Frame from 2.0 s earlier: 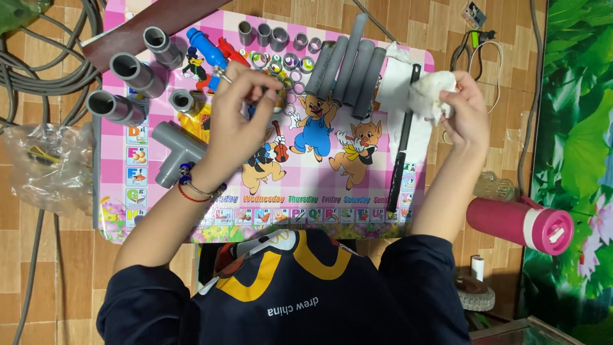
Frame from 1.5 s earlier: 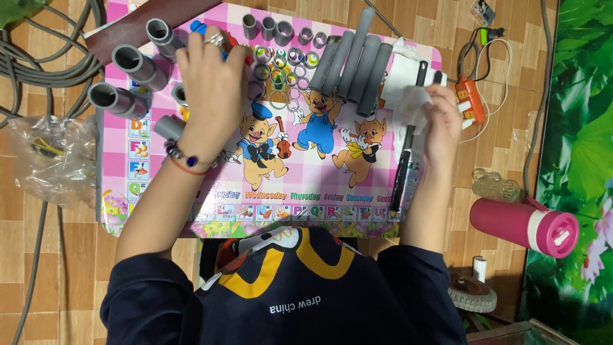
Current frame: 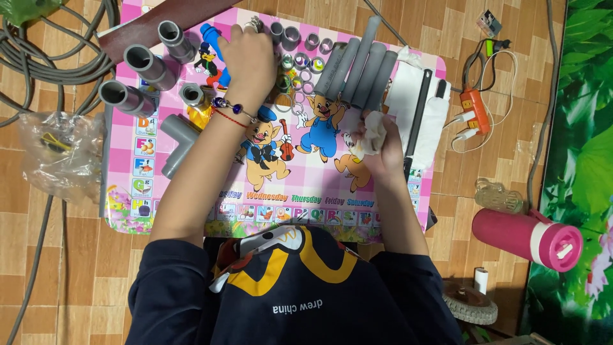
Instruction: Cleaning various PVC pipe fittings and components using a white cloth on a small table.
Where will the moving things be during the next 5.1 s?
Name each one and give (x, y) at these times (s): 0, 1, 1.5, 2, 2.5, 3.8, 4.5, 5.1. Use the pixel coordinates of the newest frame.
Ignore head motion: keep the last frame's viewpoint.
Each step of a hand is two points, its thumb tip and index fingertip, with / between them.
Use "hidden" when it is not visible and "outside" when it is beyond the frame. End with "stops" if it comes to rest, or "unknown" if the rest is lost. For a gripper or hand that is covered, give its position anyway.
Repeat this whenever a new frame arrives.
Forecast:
white cloth: (370, 134) (362, 135) (343, 140) (335, 148) (355, 133) (341, 146) (340, 147) (344, 136)
short gray PVC ring: hidden hidden (328, 139) (321, 131) hidden (271, 55) (271, 55) hidden
short gray PVC ring: (288, 61) (288, 61) (288, 61) (288, 61) hidden (339, 128) (336, 133) hidden
left hand: (260, 51)/(260, 47) (320, 126)/(324, 120) (324, 146)/(328, 146) (322, 131)/(326, 134) (268, 52)/(264, 54) (333, 121)/(333, 126) (338, 134)/(337, 127) (280, 47)/(281, 48)
right hand: (385, 119)/(367, 114) (360, 129)/(353, 128) (344, 137)/(338, 133) (334, 143)/(327, 121) (355, 131)/(350, 111) (340, 133)/(334, 128) (338, 136)/(335, 130) (347, 134)/(340, 120)

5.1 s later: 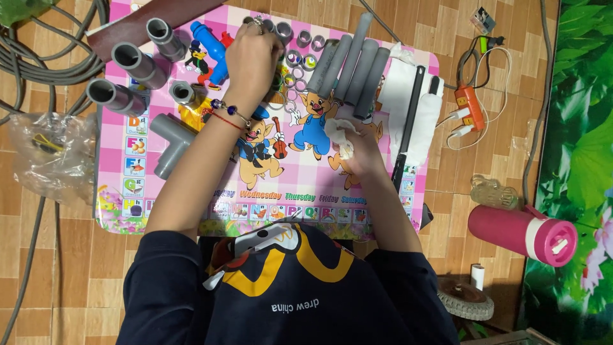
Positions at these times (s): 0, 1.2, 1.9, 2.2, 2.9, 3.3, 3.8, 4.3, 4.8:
short gray PVC ring: (293, 58) (293, 58) (293, 58) (293, 58) (293, 58) (293, 58) (293, 58) (306, 84) (319, 110)
left hand: (274, 47)/(275, 48) (267, 51)/(271, 46) (273, 55)/(272, 44) (271, 55)/(274, 36) (266, 59)/(268, 42) (253, 46)/(249, 46) (281, 30)/(283, 14) (294, 42)/(292, 33) (320, 121)/(318, 120)
right hand: (343, 134)/(336, 120) (341, 132)/(334, 121) (341, 133)/(334, 121) (340, 133)/(333, 122) (341, 134)/(334, 122) (342, 133)/(336, 122) (340, 134)/(333, 123) (339, 133)/(332, 122) (348, 122)/(343, 114)

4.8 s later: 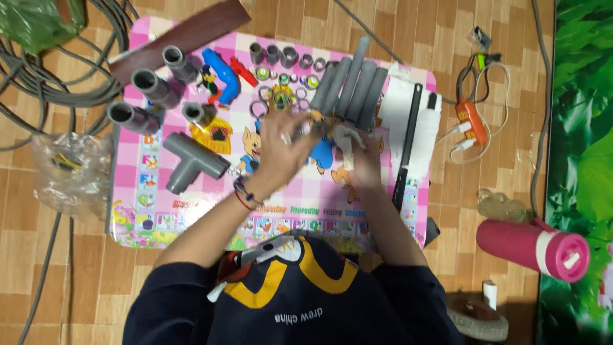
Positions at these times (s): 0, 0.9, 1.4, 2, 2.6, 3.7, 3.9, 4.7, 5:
white cloth: (345, 142) (334, 154) (338, 148) (346, 144) (350, 150) (351, 159) (346, 157) (337, 163) (346, 157)
short gray PVC ring: (318, 127) (333, 159) (323, 142) hidden hidden (296, 79) stops
short gray PVC ring: (312, 81) (312, 81) (312, 81) (312, 81) hidden (329, 163) (329, 159) (315, 99) (310, 78)
left hand: (319, 136)/(318, 135) (325, 161)/(328, 159) (313, 140)/(315, 141) (296, 75)/(293, 75) (312, 78)/(311, 72) (326, 163)/(326, 161) (325, 163)/(327, 162) (318, 72)/(315, 70) (311, 80)/(309, 78)
right hand: (348, 138)/(343, 131) (341, 150)/(326, 144) (345, 138)/(335, 136) (348, 140)/(338, 133) (357, 146)/(345, 139) (353, 155)/(356, 154) (347, 151)/(341, 149) (335, 157)/(330, 154) (345, 157)/(340, 141)

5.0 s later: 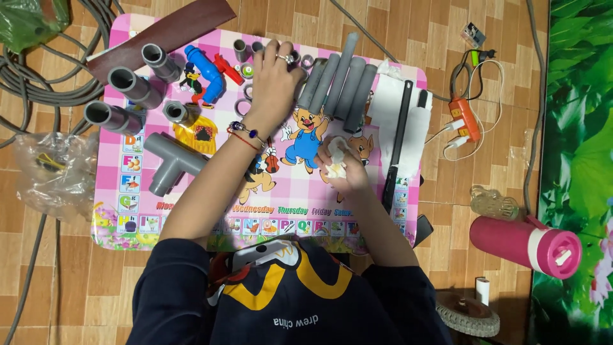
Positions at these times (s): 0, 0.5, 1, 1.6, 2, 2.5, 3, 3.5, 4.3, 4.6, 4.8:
white cloth: (336, 156) (339, 155) (337, 154) (336, 153) (337, 154) (337, 154) (338, 151) (332, 159) (324, 154) stops
left hand: (300, 76)/(297, 74) (254, 61)/(250, 56) (264, 76)/(264, 68) (263, 75)/(258, 71) (255, 81)/(253, 77) (248, 87)/(243, 82) (312, 160)/(308, 157) (313, 162)/(316, 162) (251, 86)/(246, 81) (260, 93)/(256, 92) (267, 98)/(265, 99)
right hand: (336, 156)/(330, 140) (338, 149)/(331, 141) (339, 148)/(330, 141) (339, 142)/(329, 142) (339, 144)/(330, 143) (339, 144)/(333, 144) (334, 146)/(340, 142) (333, 149)/(325, 149) (333, 144)/(323, 137) stops

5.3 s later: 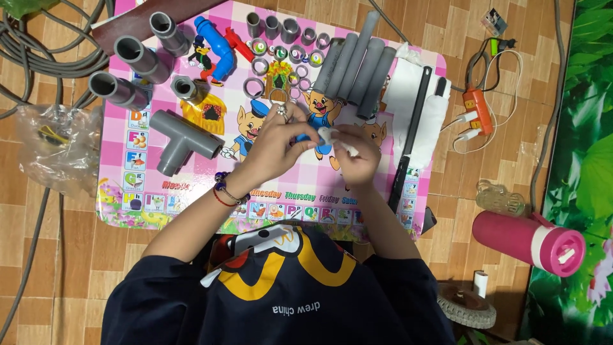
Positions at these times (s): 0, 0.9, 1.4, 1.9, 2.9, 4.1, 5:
white cloth: (337, 140) (352, 138) (352, 139) (351, 139) (345, 133) (375, 157) (371, 155)
thin gray PVC ring: (324, 136) hidden hidden hidden (276, 76) stops
left hand: (318, 142)/(316, 143) (283, 77)/(282, 72) (269, 69)/(264, 70) (284, 72)/(279, 56) (324, 133)/(323, 117) (295, 75)/(296, 61) (293, 78)/(293, 73)
right hand: (335, 139)/(333, 135) (358, 131)/(350, 129) (357, 131)/(349, 131) (356, 130)/(350, 132) (349, 132)/(351, 124) (383, 135)/(376, 141) (380, 134)/(371, 133)

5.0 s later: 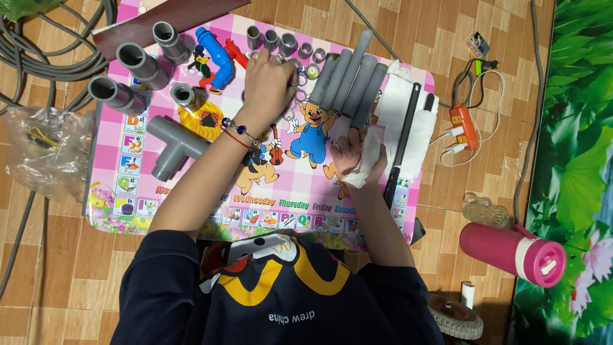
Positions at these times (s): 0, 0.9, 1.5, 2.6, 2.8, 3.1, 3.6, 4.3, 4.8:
white cloth: (365, 160) (351, 143) (340, 155) (336, 160) (335, 161) (340, 137) (331, 139) (328, 155) (331, 152)
thin gray PVC ring: hidden (332, 118) (335, 143) (306, 83) stops
thin gray PVC ring: (301, 96) (301, 96) (301, 96) hidden hidden (330, 146) (324, 141) (313, 113) (306, 96)
left hand: (291, 85)/(291, 81) (327, 122)/(330, 125) (331, 143)/(332, 145) (305, 97)/(302, 92) (308, 104)/(306, 103) (329, 156)/(326, 151) (326, 149)/(326, 150) (303, 96)/(305, 95) (295, 99)/(291, 96)
right hand: (374, 141)/(365, 139) (361, 132)/(357, 135) (346, 147)/(342, 140) (347, 141)/(334, 137) (349, 141)/(335, 136) (356, 131)/(350, 120) (336, 147)/(332, 145) (338, 139)/(333, 132) (343, 140)/(338, 132)

